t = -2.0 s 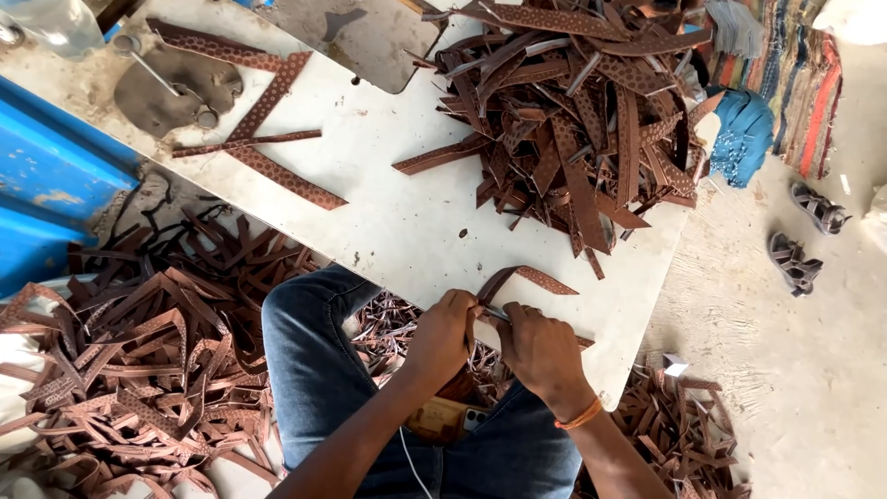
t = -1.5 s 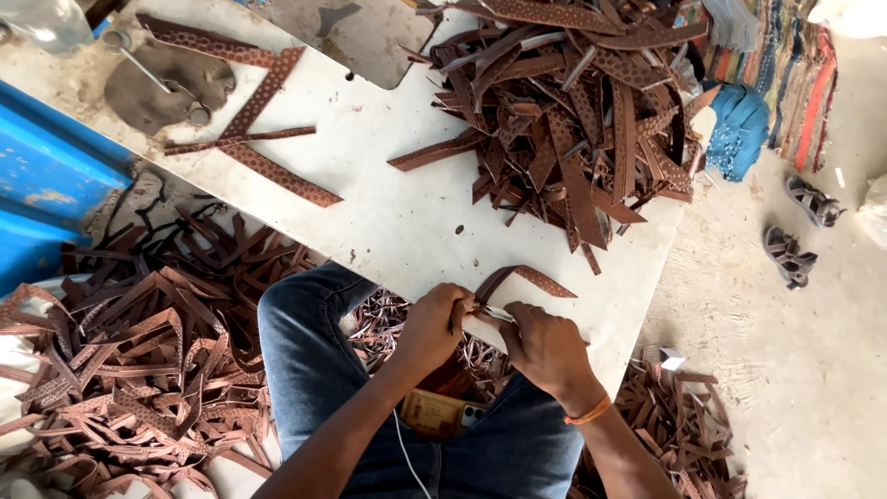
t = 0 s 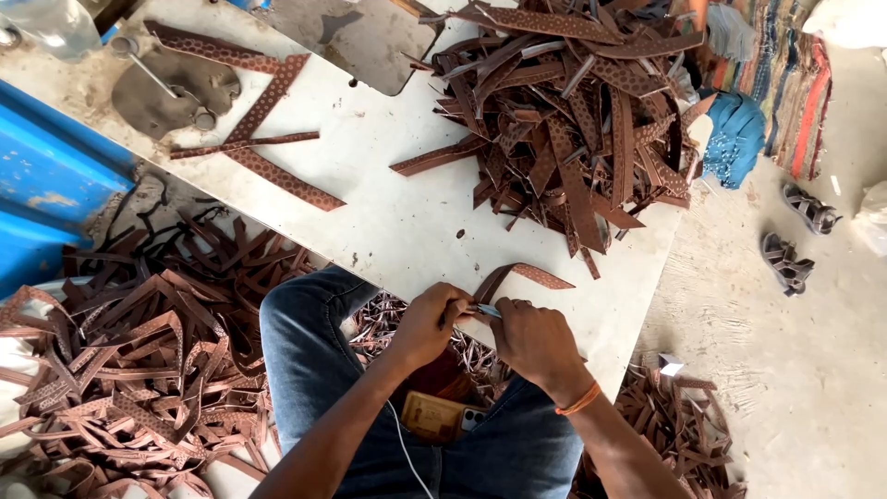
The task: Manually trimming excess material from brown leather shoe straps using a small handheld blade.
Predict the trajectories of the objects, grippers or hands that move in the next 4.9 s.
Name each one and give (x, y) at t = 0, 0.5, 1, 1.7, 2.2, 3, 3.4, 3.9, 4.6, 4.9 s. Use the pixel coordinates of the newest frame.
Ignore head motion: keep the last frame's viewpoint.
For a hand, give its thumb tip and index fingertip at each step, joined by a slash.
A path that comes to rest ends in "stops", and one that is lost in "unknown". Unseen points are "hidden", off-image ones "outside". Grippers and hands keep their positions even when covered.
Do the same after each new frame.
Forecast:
small metal trimming blade: (488, 310) (488, 310) (485, 311) (457, 336) hidden hidden hidden hidden (492, 336) (505, 333)
brown leather V-shaped strap: (489, 287) (489, 290) (484, 291) (445, 297) (133, 372) hidden hidden hidden hidden hidden
brown leather V-shaped strap: hidden hidden hidden hidden hidden (432, 276) (458, 307) (463, 302) (481, 301) (481, 306)
left hand: (462, 302)/(465, 302) (463, 306)/(466, 306) (443, 317)/(448, 303) (383, 348)/(379, 330) (436, 319)/(427, 331) (410, 275)/(417, 274) (452, 314)/(458, 341) (461, 318)/(461, 307) (476, 327)/(469, 308) (467, 306)/(464, 310)
right hand: (487, 316)/(507, 321) (487, 316)/(507, 324) (490, 317)/(503, 325) (447, 350)/(451, 324) (512, 342)/(511, 331) (532, 341)/(525, 341) (532, 356)/(538, 340) (521, 339)/(542, 315) (474, 332)/(476, 326) (496, 335)/(506, 323)

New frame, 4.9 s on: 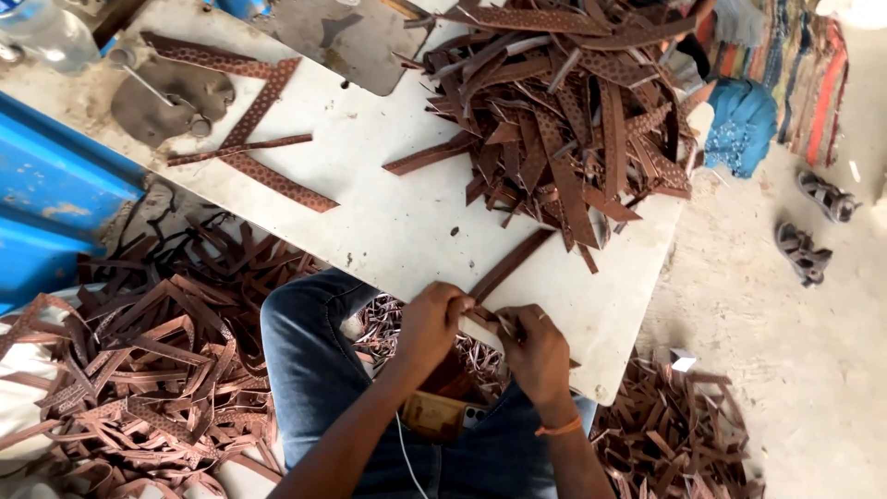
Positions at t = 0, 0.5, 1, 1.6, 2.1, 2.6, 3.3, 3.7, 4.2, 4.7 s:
small metal trimming blade: (504, 324) (490, 314) (481, 308) (480, 311) (477, 314) (470, 307) (527, 326) (559, 336) (559, 334) (617, 371)
brown leather V-shaped strap: (480, 298) (476, 295) (475, 294) (477, 294) (474, 296) (469, 293) (168, 392) hidden hidden hidden
brown leather V-shaped strap: hidden hidden hidden hidden hidden hidden hidden hidden (528, 188) (438, 296)
left hand: (466, 299)/(464, 303) (468, 297)/(457, 304) (460, 293)/(458, 301) (457, 295)/(458, 302) (445, 299)/(442, 305) (385, 291)/(402, 300) (376, 356)/(384, 361) (488, 165)/(508, 134) (471, 198)/(481, 185) (427, 293)/(419, 276)
right hand: (495, 326)/(505, 314) (487, 323)/(500, 314) (480, 315)/(493, 322) (480, 319)/(490, 318) (481, 322)/(487, 317) (468, 318)/(474, 308) (339, 374)/(335, 319) (533, 323)/(531, 316) (533, 323)/(529, 316) (592, 337)/(593, 332)

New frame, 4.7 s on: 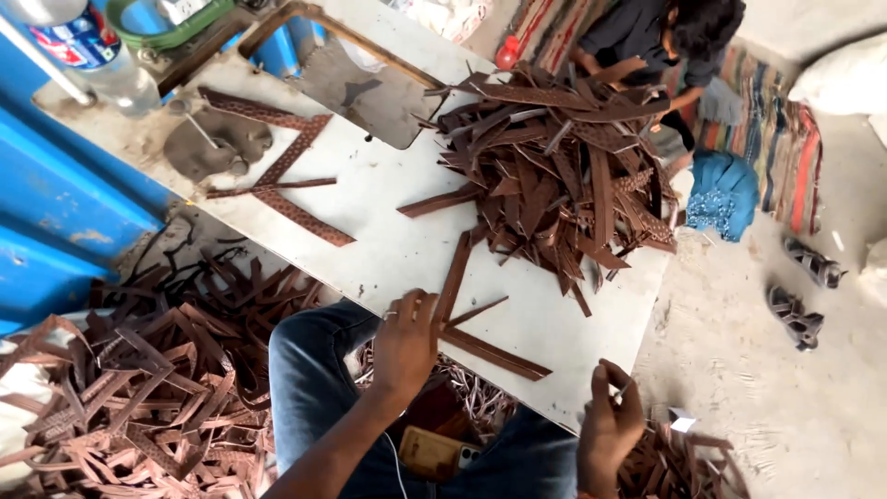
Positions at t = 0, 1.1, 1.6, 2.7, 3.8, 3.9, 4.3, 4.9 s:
small metal trimming blade: (617, 399) (524, 346) (491, 356) (507, 358) stops
brown leather V-shaped strap: (450, 322) (468, 326) (477, 320) (495, 334) stops
left hand: (441, 319)/(434, 303) (464, 341)/(465, 327) (475, 351)/(471, 330) (489, 346)/(484, 348) (483, 343)/(481, 343) (483, 342)/(482, 343) (486, 349)/(481, 350) (481, 346)/(479, 342)
right hand: (593, 366)/(594, 361) (507, 341)/(510, 338) (472, 360)/(475, 365) (503, 365)/(516, 367) stops

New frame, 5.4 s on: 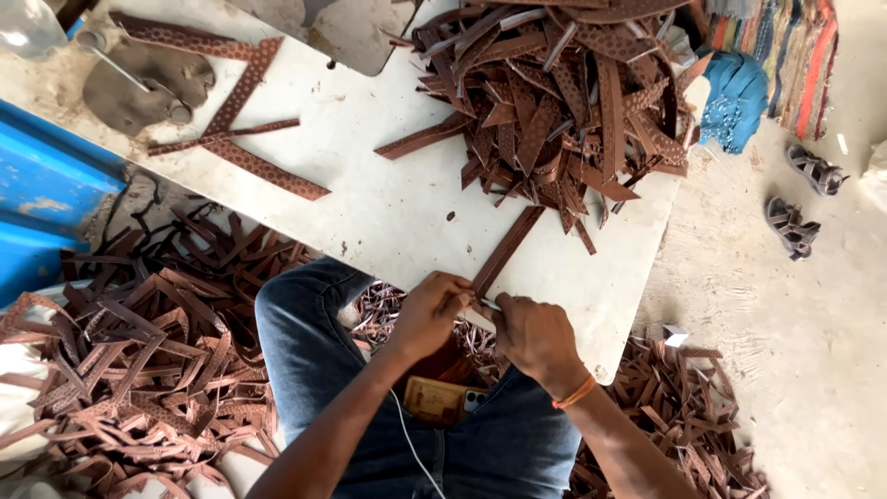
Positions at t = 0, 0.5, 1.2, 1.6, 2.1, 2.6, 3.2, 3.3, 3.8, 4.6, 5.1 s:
small metal trimming blade: (489, 305) (487, 306) (486, 309) (486, 306) (485, 307) (483, 305) (476, 305) (475, 304) (474, 302) (535, 315) (571, 323)
brown leather V-shaped strap: (482, 284) (484, 285) (479, 288) (479, 287) (478, 288) (480, 287) (478, 285) (478, 284) (479, 284) (162, 390) hidden
left hand: (463, 298)/(461, 297) (463, 303)/(465, 302) (463, 296)/(455, 296) (454, 298)/(457, 302) (461, 302)/(451, 304) (457, 299)/(445, 300) (441, 290)/(440, 299) (442, 292)/(439, 299) (420, 285)/(428, 289) (427, 356)/(422, 358) (574, 130)/(596, 90)
right hand: (493, 313)/(506, 321) (486, 311)/(503, 318) (490, 317)/(503, 317) (483, 309)/(500, 317) (485, 313)/(501, 315) (479, 311)/(497, 315) (473, 313)/(490, 312) (472, 312)/(490, 314) (469, 308)/(485, 311) (428, 334)/(429, 305) (547, 314)/(543, 307)

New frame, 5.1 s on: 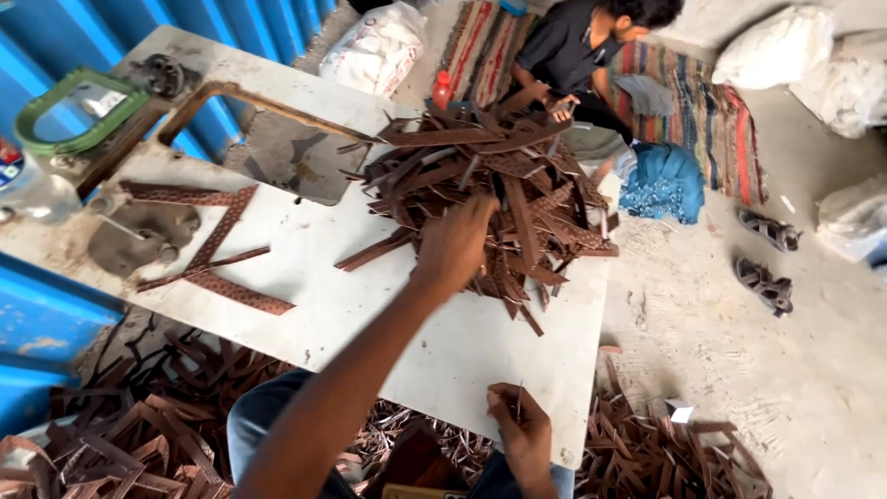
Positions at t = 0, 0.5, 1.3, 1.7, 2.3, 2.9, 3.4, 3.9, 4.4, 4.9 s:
small metal trimming blade: (518, 405) (527, 407) (477, 397) (481, 379) (457, 396) (438, 400) stops
brown leather V-shaped strap: hidden (412, 314) (410, 378) (417, 383) (418, 380) (426, 378) stops
left hand: (479, 236)/(485, 206) (414, 323)/(421, 310) (401, 393)/(404, 383) (400, 411)/(408, 387) (412, 393)/(413, 391) (423, 398)/(420, 389) stops
right hand: (493, 398)/(492, 392) (502, 393)/(498, 388) (449, 397)/(468, 380) (455, 375)/(469, 373) (438, 403)/(457, 391) (433, 406)/(449, 406) (432, 403)/(447, 412) (440, 405)/(452, 404) stops

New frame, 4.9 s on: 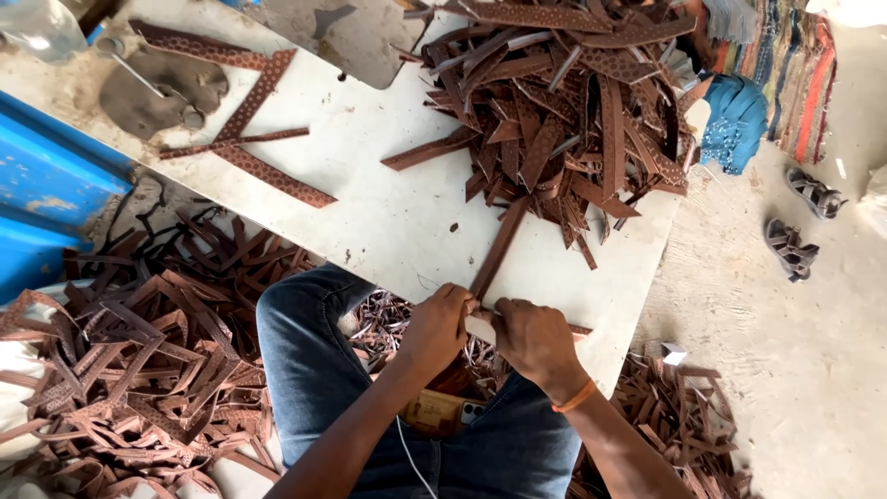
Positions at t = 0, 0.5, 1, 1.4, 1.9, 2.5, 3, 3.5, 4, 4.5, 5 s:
left hand: (467, 308)/(465, 303) (470, 314)/(467, 309) (465, 308)/(465, 307) (466, 311)/(467, 308) (461, 313)/(468, 308) (460, 316)/(466, 312) (459, 323)/(456, 314) (450, 309)/(448, 308) stops

